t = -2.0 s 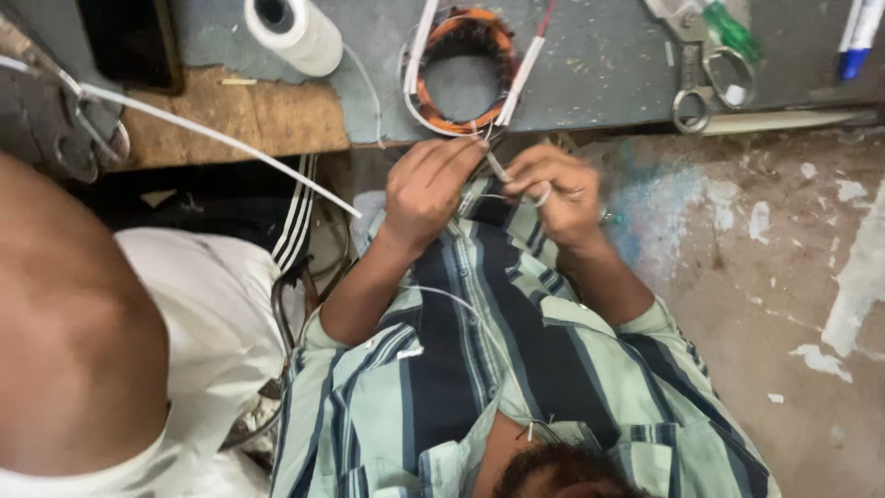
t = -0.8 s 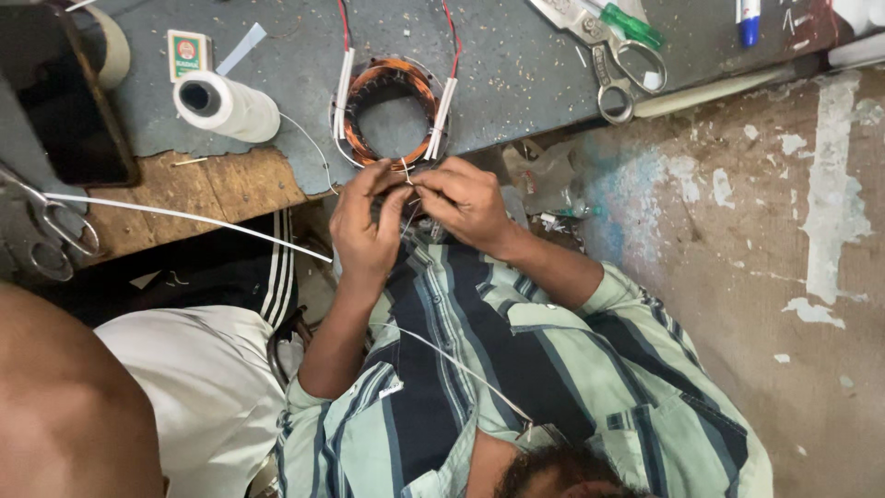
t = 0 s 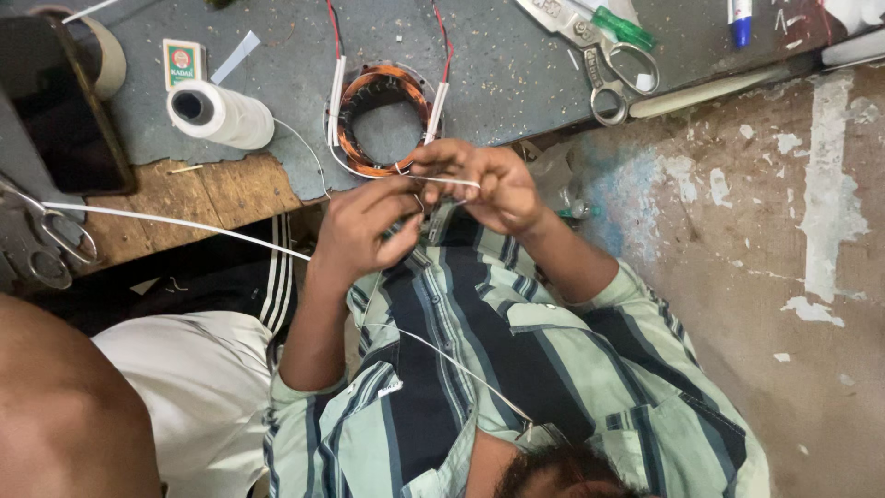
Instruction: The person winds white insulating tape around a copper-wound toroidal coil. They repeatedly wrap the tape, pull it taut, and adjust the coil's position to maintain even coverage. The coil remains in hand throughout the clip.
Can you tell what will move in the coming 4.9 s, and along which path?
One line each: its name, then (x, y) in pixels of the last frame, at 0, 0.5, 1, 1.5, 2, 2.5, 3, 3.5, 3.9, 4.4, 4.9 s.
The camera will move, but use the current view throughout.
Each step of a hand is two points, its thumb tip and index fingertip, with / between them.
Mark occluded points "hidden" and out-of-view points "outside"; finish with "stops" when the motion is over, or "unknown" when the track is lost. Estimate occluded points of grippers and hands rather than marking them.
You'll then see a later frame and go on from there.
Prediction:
copper-wound coil with lead wires: (384, 122) (384, 122) (381, 120) (386, 138) (393, 139) (393, 142) (385, 121) (379, 130) (370, 135) (381, 141) (374, 136)
white binding cord: (442, 180) (412, 181) (398, 320) (396, 296) (414, 273) (468, 209) (412, 181) (442, 227) (436, 226) (526, 209) (473, 246)
left hand: (420, 218)/(415, 204) (399, 220)/(390, 208) (419, 204)/(311, 126) (417, 201)/(343, 156) (404, 200)/(363, 167) (400, 198)/(368, 165) (402, 195)/(294, 104) (395, 207)/(306, 116) (391, 171)/(381, 141) (377, 180)/(373, 173) (396, 183)/(383, 173)
right hand: (486, 194)/(473, 200) (427, 222)/(440, 212) (536, 379)/(522, 385) (543, 361)/(475, 337) (482, 202)/(469, 189) (468, 163)/(441, 152) (438, 184)/(430, 184) (543, 392)/(567, 383) (473, 287)/(472, 260) (579, 245)/(586, 240) (442, 200)/(443, 196)

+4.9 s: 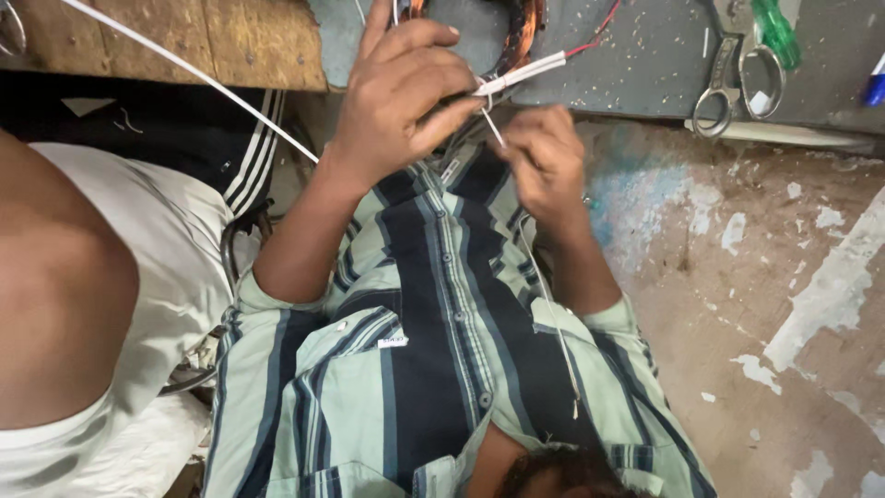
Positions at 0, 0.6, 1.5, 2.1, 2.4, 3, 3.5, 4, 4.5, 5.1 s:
copper-wound coil with lead wires: (473, 28) (471, 24) (467, 16) outside (480, 0) (479, 5) (477, 7) (487, 11) (478, 8) (486, 6)
white binding cord: (514, 208) (512, 161) (503, 156) (496, 105) (504, 102) (493, 105) (498, 118) (517, 119) (624, 205) (622, 219)
left hand: (473, 103)/(463, 84) (469, 117)/(471, 97) (452, 95)/(482, 24) (460, 77)/(490, 1) (459, 90)/(496, 10) (453, 94)/(503, 44) (454, 88)/(507, 40) (452, 94)/(498, 32) (447, 95)/(482, 88) (459, 94)/(482, 90)
right hand: (499, 141)/(503, 136) (550, 162)/(539, 165) (631, 125)/(630, 129) (536, 91)/(517, 65) (509, 116)/(505, 112) (538, 129)/(520, 112) (516, 128)/(527, 115) (508, 163)/(517, 159) (670, 440)/(712, 475) (694, 482)/outside

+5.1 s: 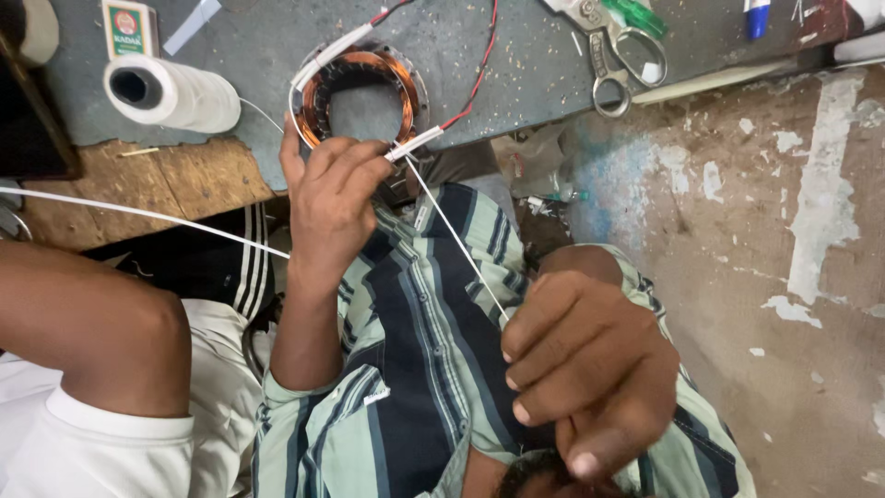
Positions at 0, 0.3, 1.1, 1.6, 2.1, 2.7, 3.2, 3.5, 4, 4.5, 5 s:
copper-wound coil with lead wires: (359, 101) (360, 101) (369, 105) (370, 109) (362, 120) stops
white binding cord: (456, 238) (463, 235) (479, 167) (425, 239) (441, 221) (453, 262) (437, 232) (425, 220) (430, 223) (433, 222) (435, 218)
left hand: (368, 170)/(381, 162) (371, 167)/(381, 158) (377, 171)/(395, 157) (368, 173)/(389, 160) (408, 178)/(385, 177) (400, 167)/(379, 161) (402, 170)/(378, 115) (403, 168)/(370, 111) (406, 169)/(371, 117) (407, 169)/(366, 116) (398, 171)/(378, 116)
right hand: (576, 442)/(585, 456) (586, 466)/(582, 445) (477, 186)/(485, 167) (449, 266)/(439, 252) (455, 225)/(449, 222) (671, 443)/(612, 428) (513, 206)/(500, 203) (465, 87)/(431, 78) (447, 98)/(415, 87) (448, 103)/(414, 94) (441, 173)/(423, 178)

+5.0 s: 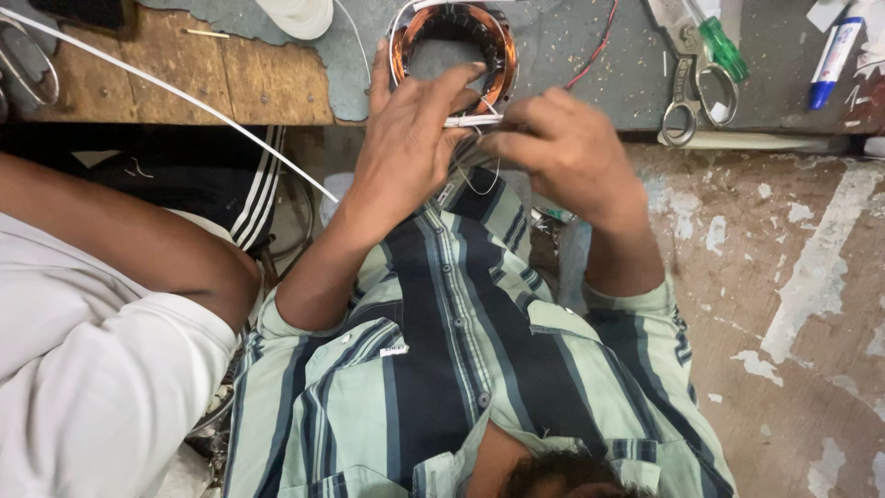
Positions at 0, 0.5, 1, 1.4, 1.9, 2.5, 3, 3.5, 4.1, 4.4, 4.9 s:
white binding cord: (487, 187) (545, 202) (548, 229) (520, 211) (550, 192) (509, 208) (516, 207) (493, 171) (509, 189) (476, 191) (493, 167)
left hand: (462, 127)/(473, 60) (468, 125)/(463, 59) (470, 131)/(464, 67) (473, 130)/(468, 75) (462, 131)/(466, 97) (464, 127)/(474, 115) (463, 129)/(475, 119) (461, 130)/(476, 122) (464, 133)/(456, 127) (472, 134)/(452, 118) (473, 149)/(458, 120)
right hand: (506, 142)/(489, 142) (602, 408)/(611, 407) (633, 469)/(634, 444) (538, 270)/(528, 261) (542, 229)/(545, 220) (508, 160)/(504, 158) (505, 142)/(503, 139) (500, 183)/(502, 181) (530, 206)/(511, 208) (475, 199)/(472, 196) (492, 163)/(493, 173)

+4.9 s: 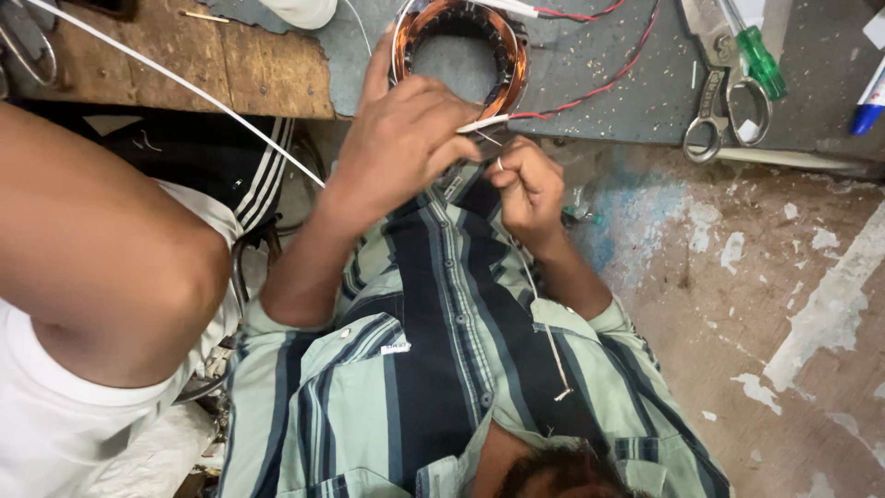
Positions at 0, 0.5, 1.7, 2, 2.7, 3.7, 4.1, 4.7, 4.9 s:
copper-wound coil with lead wires: (460, 59) (464, 51) (468, 53) (464, 60) (470, 57) (479, 52) (478, 51) (478, 49) (481, 40)
white binding cord: (501, 166) (545, 198) (515, 178) (496, 173) (494, 162) (495, 126) (527, 174) (475, 138) (473, 136)
left hand: (483, 146)/(470, 114) (478, 118)/(476, 107) (485, 122)/(456, 28) (478, 126)/(487, 54) (482, 122)/(480, 49) (491, 118)/(497, 48) (486, 125)/(490, 84) (448, 101)/(466, 90) (473, 157)/(484, 111)
right hand: (500, 162)/(500, 172) (677, 436)/(628, 413) (520, 78)/(503, 64) (498, 147)/(506, 131) (510, 267)/(518, 265) (497, 154)/(499, 147) (585, 243)/(549, 229) (468, 209)/(478, 202) (442, 188)/(442, 178)

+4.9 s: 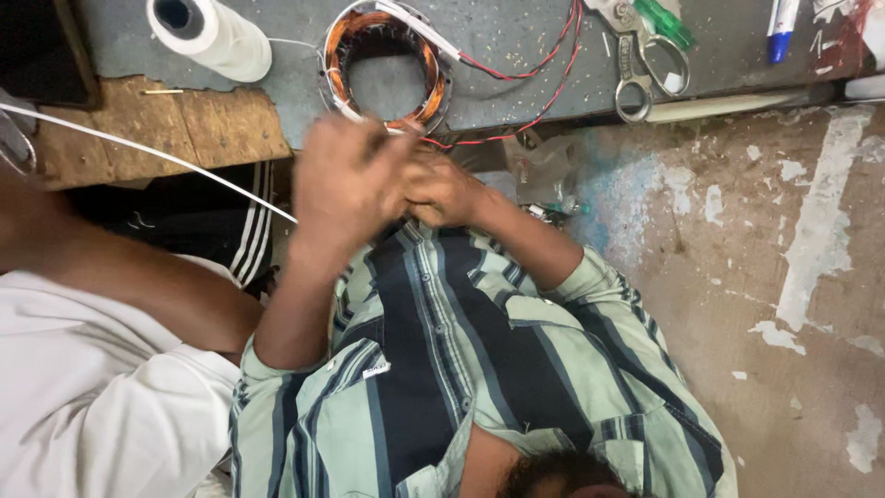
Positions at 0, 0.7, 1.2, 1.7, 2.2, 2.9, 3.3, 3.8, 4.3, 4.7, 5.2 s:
copper-wound coil with lead wires: (386, 72) (396, 79) (402, 79) (382, 83) (370, 86) (381, 82) (394, 79) (397, 85) (394, 81) stops
white binding cord: (415, 155) (412, 153) (469, 169) (501, 182) (505, 226) (487, 214) (465, 219) (455, 201) (444, 192) (479, 162) (481, 187)
left hand: (411, 174)/(406, 131) (399, 178)/(392, 118) (395, 149)/(395, 128) (368, 150)/(399, 116) (352, 151)/(387, 110) (364, 147)/(387, 127) (378, 143)/(390, 98) (389, 136)/(382, 86) (382, 145)/(412, 104) (399, 147)/(418, 125) (398, 143)/(417, 128)
right hand: (407, 208)/(404, 199) (413, 225)/(427, 214) (521, 200)/(525, 201) (610, 177)/(605, 180) (611, 206)/(609, 207) (555, 181)/(556, 173) (485, 100)/(480, 100) (448, 72)/(433, 63) (438, 157)/(424, 153) (513, 210)/(513, 207) (528, 200)/(534, 198)

